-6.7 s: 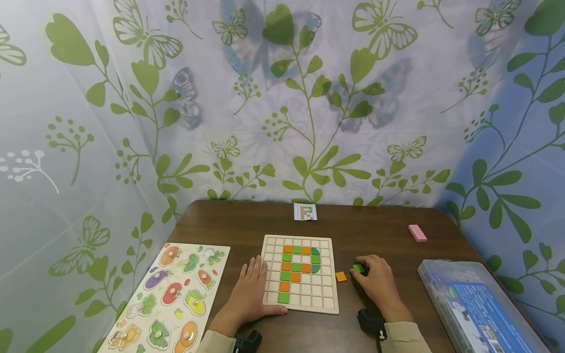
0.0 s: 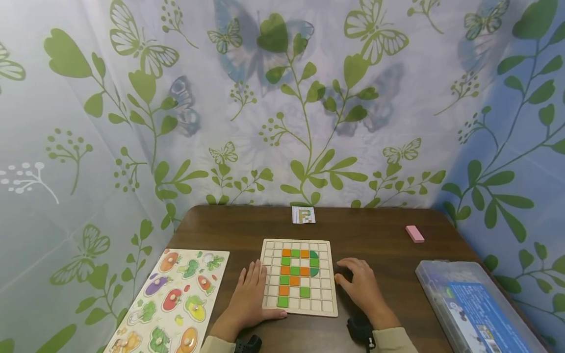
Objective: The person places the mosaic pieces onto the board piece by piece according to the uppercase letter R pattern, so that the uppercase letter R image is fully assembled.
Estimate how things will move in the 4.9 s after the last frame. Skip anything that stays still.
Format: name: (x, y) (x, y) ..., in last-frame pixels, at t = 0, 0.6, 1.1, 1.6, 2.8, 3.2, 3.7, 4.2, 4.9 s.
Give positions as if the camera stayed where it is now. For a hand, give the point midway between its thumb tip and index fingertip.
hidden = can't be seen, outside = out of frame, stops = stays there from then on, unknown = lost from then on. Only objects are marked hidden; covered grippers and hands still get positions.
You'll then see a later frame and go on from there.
orange square mosaic tile: (339, 279) (339, 279) (338, 280) (339, 279) (338, 278) (329, 283) (322, 290) (316, 299) (316, 302)
right hand: (341, 271) (344, 271) (345, 272) (341, 279) (338, 280) (330, 286) (322, 292) (316, 304) (315, 308)

